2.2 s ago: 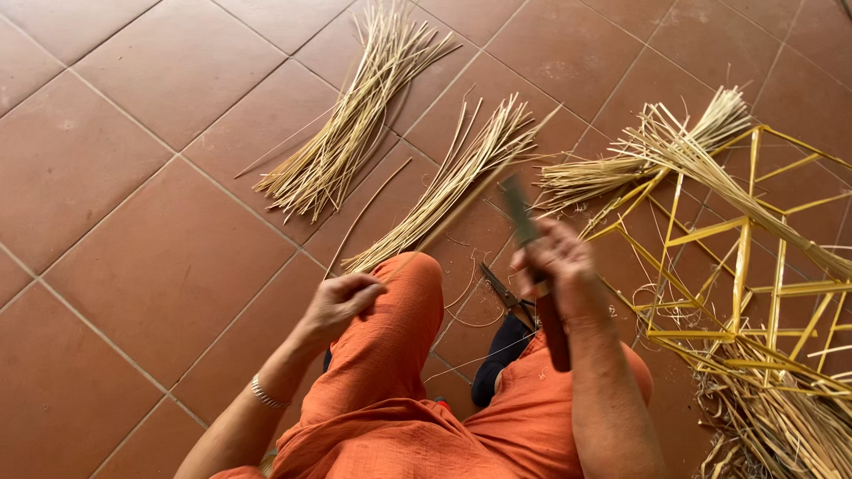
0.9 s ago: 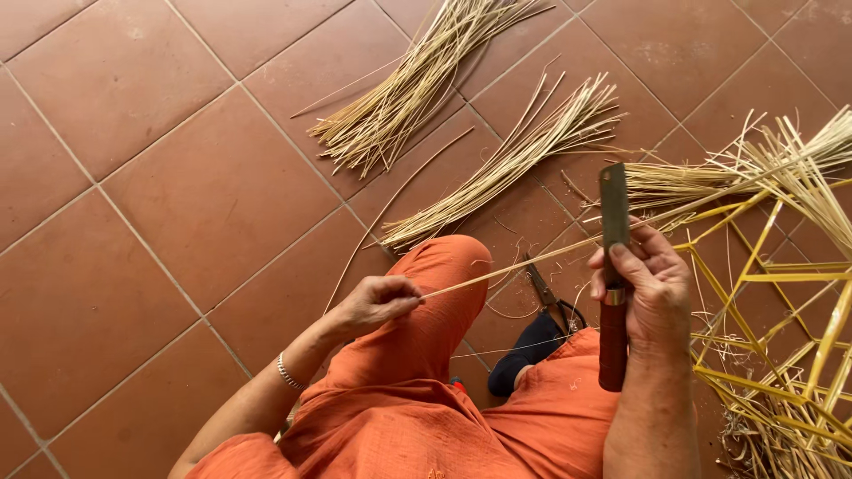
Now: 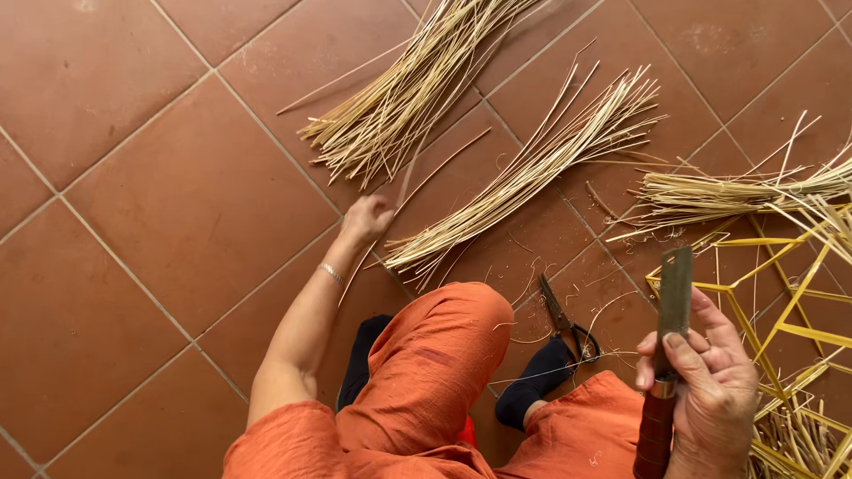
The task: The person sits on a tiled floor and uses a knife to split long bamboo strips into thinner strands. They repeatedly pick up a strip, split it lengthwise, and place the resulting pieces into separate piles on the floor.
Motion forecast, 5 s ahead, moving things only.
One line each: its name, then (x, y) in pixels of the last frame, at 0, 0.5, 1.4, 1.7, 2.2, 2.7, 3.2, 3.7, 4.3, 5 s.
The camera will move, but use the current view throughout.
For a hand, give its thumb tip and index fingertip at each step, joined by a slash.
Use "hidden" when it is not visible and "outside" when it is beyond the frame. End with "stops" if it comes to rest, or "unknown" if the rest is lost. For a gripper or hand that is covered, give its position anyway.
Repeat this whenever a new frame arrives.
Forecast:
knife with a wooden handle: (666, 370) (654, 362) (558, 401) (639, 394) (528, 426) (539, 420) (573, 409) (582, 406) (601, 393) (553, 405)
thin bamboo strip: (446, 90) (460, 114) stops
long bamboo strip: (379, 233) (399, 203) (708, 236) (701, 299) (664, 257) (660, 266) (702, 283) (699, 297) (691, 309) (766, 289)
left hand: (394, 212)/(385, 199) (353, 282)/(346, 275) (471, 367)/(476, 366) (429, 392)/(432, 393) (478, 378)/(490, 371) (468, 397)/(466, 403) (428, 415)/(423, 424) (379, 423)/(372, 435) (342, 376)/(361, 354) (520, 351)/(517, 346)
right hand: (671, 335)/(684, 292) (655, 330)/(671, 289) (554, 371)/(548, 331) (646, 354)/(650, 327) (518, 398)/(510, 370) (535, 391)/(532, 368) (574, 376)/(575, 359) (584, 371)/(586, 355) (608, 359)/(614, 346) (555, 372)/(556, 354)

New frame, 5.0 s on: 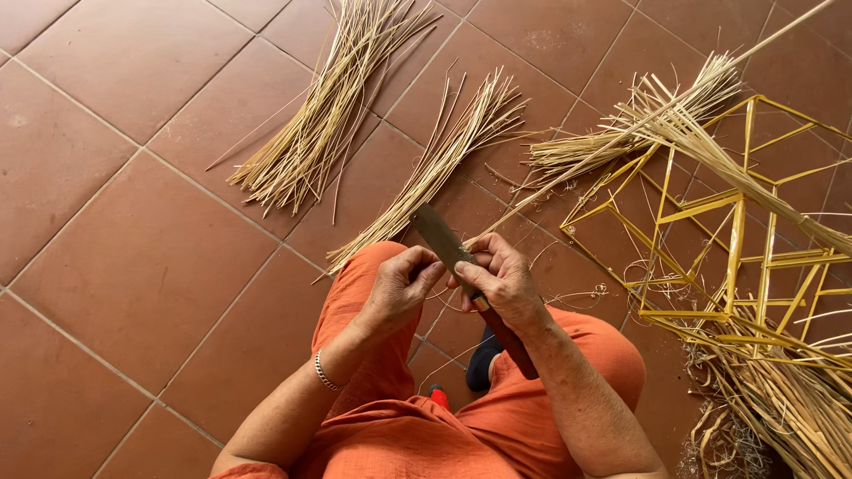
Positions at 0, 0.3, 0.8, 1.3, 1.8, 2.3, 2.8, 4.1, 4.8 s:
knife with a wooden handle: (474, 293) (478, 291) (499, 278) (518, 270) (542, 268) (610, 260) (480, 305) (471, 348) (483, 363)
long bamboo strip: (606, 154) (553, 188) (485, 246) (423, 278) (373, 304) (317, 295) (484, 240) (301, 296) (315, 310)
left hand: (440, 266)/(439, 266) (429, 280)/(431, 283) (393, 305)/(396, 311) (344, 323)/(347, 329) (303, 335)/(306, 343) (275, 323)/(280, 329) (408, 288)/(411, 285) (308, 293)/(315, 293) (438, 303)/(434, 298)
right hand: (465, 263)/(463, 252) (467, 263)/(465, 252) (492, 248)/(492, 241) (513, 241)/(516, 232) (539, 236)/(547, 227) (619, 223)/(625, 215) (468, 278)/(460, 259) (475, 296)/(436, 270) (503, 313)/(457, 290)

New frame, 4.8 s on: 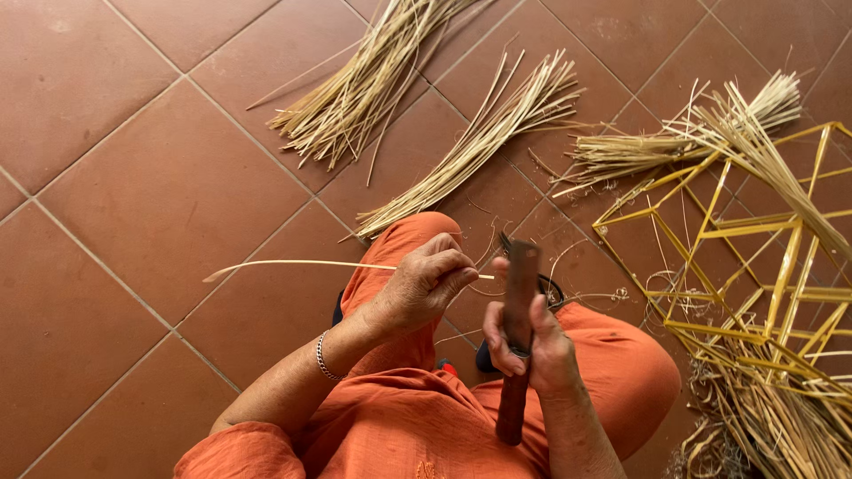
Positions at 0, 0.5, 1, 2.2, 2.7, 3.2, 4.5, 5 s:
knife with a wooden handle: (516, 343) (517, 372) (516, 375) (516, 380) (515, 380) (514, 382) (508, 377) (508, 374)
long bamboo strip: (353, 265) (376, 284) (390, 277) (389, 277) (388, 276) (388, 276) (375, 294) (375, 293)
left hand: (477, 277)/(473, 271) (486, 302)/(487, 299) (496, 315)/(492, 311) (495, 323)/(489, 324) (493, 323)/(489, 325) (493, 327)/(488, 327) (480, 324)/(473, 321) (489, 330)/(467, 321)
right hand: (546, 297)/(498, 266) (561, 344)/(510, 310) (546, 346)/(501, 312) (547, 352)/(497, 324) (544, 354)/(499, 325) (539, 355)/(498, 326) (539, 345)/(491, 317) (535, 340)/(486, 331)

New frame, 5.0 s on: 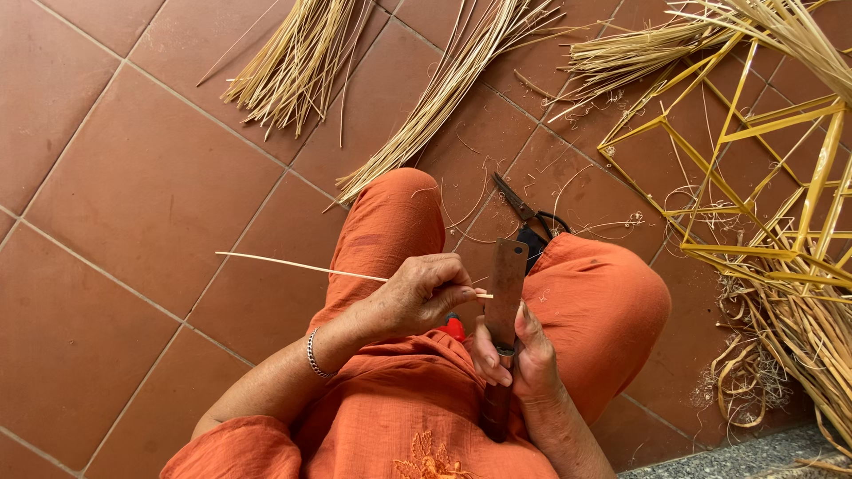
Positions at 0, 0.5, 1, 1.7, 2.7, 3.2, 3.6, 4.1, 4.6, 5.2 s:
knife with a wooden handle: (503, 342) (496, 338) (506, 340) (505, 335) (504, 336) (549, 335) (589, 334) (649, 334) (632, 237) (521, 299)
long bamboo strip: (354, 275) (359, 285) (372, 279) (389, 279) (398, 289) (370, 276) (383, 272) (484, 346) (448, 284) (466, 266)
left hand: (478, 300)/(455, 292) (480, 299)/(469, 293) (472, 301)/(453, 299) (473, 290)/(466, 289) (480, 294)/(471, 293) (406, 440)/(419, 437) (446, 425)/(441, 413) (475, 345)/(465, 338) (458, 291)/(449, 289) (465, 270)/(453, 262)

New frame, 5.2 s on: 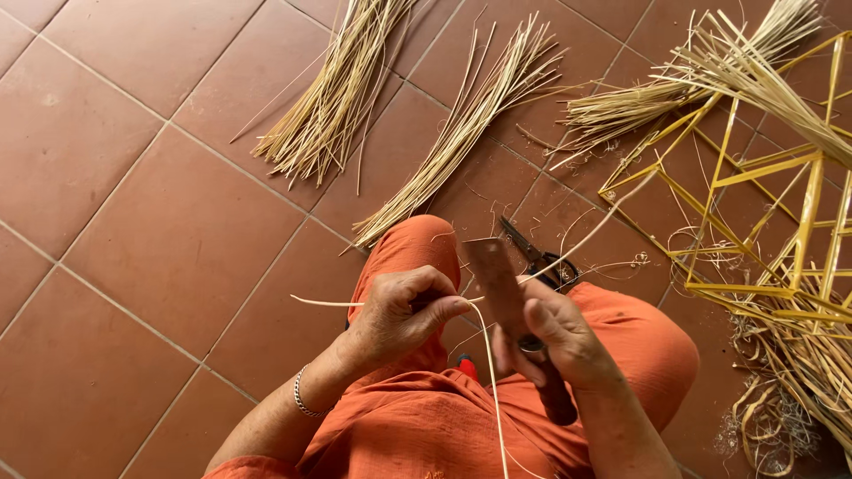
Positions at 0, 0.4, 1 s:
knife with a wooden handle: (522, 334) (508, 323) (528, 261)
long bamboo strip: (466, 302) (466, 302) (454, 265)
left hand: (465, 306)/(453, 299) (471, 306)/(435, 301) (447, 266)/(440, 266)
right hand: (549, 301)/(491, 291) (517, 296)/(485, 304) (538, 224)/(509, 233)

